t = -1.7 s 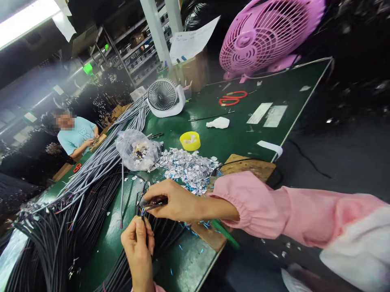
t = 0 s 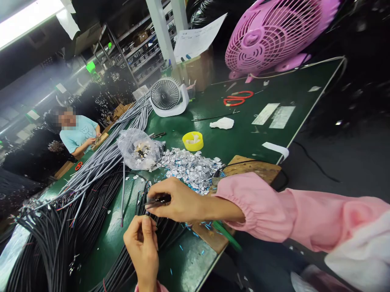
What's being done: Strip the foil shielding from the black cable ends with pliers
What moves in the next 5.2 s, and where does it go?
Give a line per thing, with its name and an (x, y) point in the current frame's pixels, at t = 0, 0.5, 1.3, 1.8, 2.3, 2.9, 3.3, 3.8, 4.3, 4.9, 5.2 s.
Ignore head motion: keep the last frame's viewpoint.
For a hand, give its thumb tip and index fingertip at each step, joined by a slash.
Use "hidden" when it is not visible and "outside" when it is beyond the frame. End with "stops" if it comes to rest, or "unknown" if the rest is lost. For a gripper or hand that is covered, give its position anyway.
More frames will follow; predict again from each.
small dark pliers: (158, 200) (161, 213) (156, 200) (157, 204) (157, 202) (157, 203) (158, 212) (159, 203) (158, 208) stops
right hand: (150, 208)/(151, 210) (155, 214)/(159, 218) (150, 211)/(147, 205) (148, 217)/(152, 217) (145, 210)/(150, 215) (149, 212)/(146, 211) (154, 214)/(150, 218) (148, 208)/(145, 212) (154, 213)/(148, 216) (152, 211)/(152, 216) (152, 212)/(152, 216)

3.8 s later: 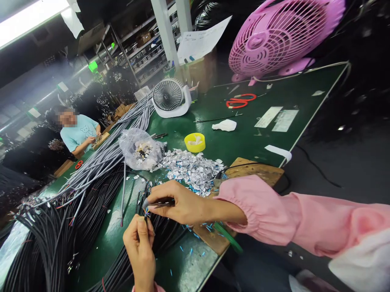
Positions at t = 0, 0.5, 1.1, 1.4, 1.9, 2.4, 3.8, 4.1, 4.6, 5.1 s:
small dark pliers: (161, 203) (159, 208) (162, 206) (162, 207) (162, 209) (159, 210) (160, 207) (159, 213) (157, 203) (160, 209)
left hand: (142, 217)/(150, 239) (143, 217)/(153, 230) (148, 219)/(158, 237) (149, 219)/(157, 240) (149, 220)/(156, 246) (147, 220)/(154, 244) (147, 213)/(154, 231) (143, 215)/(151, 232) (143, 216)/(152, 230) (144, 217)/(154, 231)
right hand: (150, 208)/(146, 212) (156, 212)/(149, 216) (154, 210)/(154, 216) (154, 211)/(153, 216) (158, 213)/(154, 218) (154, 216)/(146, 215) (150, 213)/(150, 214) (152, 216)/(151, 217) (146, 213)/(141, 203) (153, 215)/(150, 219)

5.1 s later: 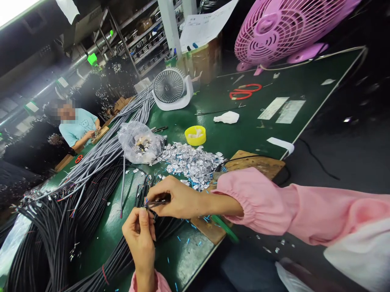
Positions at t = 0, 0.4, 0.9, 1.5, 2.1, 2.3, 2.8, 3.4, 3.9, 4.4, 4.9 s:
small dark pliers: (158, 201) (159, 192) (158, 197) (158, 199) (159, 197) (159, 194) (157, 182) (158, 187) (160, 199) (161, 189) (160, 199)
left hand: (143, 208)/(153, 222) (140, 208)/(148, 226) (147, 210)/(156, 230) (156, 212)/(161, 225) (145, 208)/(153, 220) (145, 208)/(153, 225) (147, 207)/(155, 220) (143, 209)/(153, 223) (148, 209)/(152, 218) (148, 210)/(148, 213) (145, 208)/(153, 221)
right hand: (151, 207)/(148, 210) (148, 204)/(146, 202) (146, 206)/(147, 209) (148, 202)/(160, 207) (152, 202)/(146, 204) (152, 202)/(144, 201) (144, 187)/(160, 197) (145, 194)/(146, 198) (155, 204)/(152, 207) (152, 197)/(148, 198) (154, 206)/(155, 209)

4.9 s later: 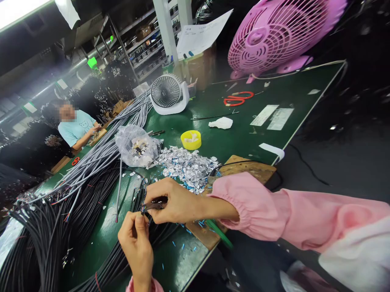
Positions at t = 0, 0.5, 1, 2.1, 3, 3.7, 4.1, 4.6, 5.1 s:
small dark pliers: (155, 204) (156, 203) (156, 216) (156, 214) (156, 207) (157, 211) (157, 212) (153, 183) (154, 204)
single black cable: (146, 213) (146, 212) (143, 215) (139, 219) (145, 218) (149, 224) (149, 224) (145, 218) (139, 212)
right hand: (149, 210)/(150, 213) (148, 208)/(149, 211) (147, 222)/(153, 223) (148, 216)/(150, 220) (149, 212)/(144, 216) (151, 215)/(148, 219) (149, 216)/(150, 219) (142, 191)/(150, 200) (143, 207)/(137, 211)

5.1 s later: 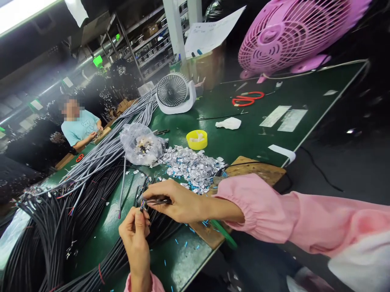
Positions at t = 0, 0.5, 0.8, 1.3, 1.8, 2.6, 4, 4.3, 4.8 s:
small dark pliers: (158, 200) (158, 204) (159, 200) (159, 199) (162, 198) (155, 196) (166, 181) (167, 181) (161, 193)
single black cable: (143, 208) (145, 209) (146, 210) (145, 210) (150, 217) (167, 248) (186, 262) stops
bundle of black cables with red tie: (113, 263) (113, 263) (113, 263) (113, 263) (113, 263) (113, 263) (113, 263) (113, 263) (121, 261)
left hand: (141, 209)/(149, 222) (143, 208)/(151, 216) (142, 207)/(149, 222) (145, 211)/(151, 229) (148, 213)/(155, 228) (163, 246)/(175, 266) (153, 200)/(152, 198) (158, 204)/(159, 204) (174, 216)/(171, 206)
right hand: (147, 203)/(141, 206) (153, 208)/(149, 210) (152, 204)/(149, 206) (148, 205)/(145, 210) (150, 203)/(151, 210) (148, 202)/(149, 206) (152, 184)/(154, 191) (153, 185)/(155, 192) (159, 194)/(155, 199)

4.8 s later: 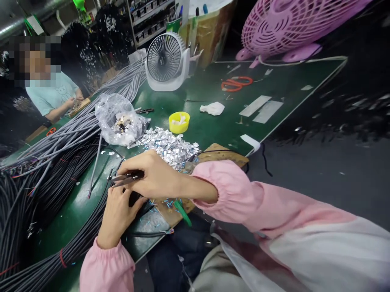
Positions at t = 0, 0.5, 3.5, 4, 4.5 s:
bundle of black cables with red tie: (76, 247) (60, 272) (103, 237) (89, 227) (83, 221)
left hand: (141, 197)/(140, 187) (100, 225)/(106, 215) (99, 254)/(106, 215) (97, 222)/(102, 212) (100, 216)/(100, 207)

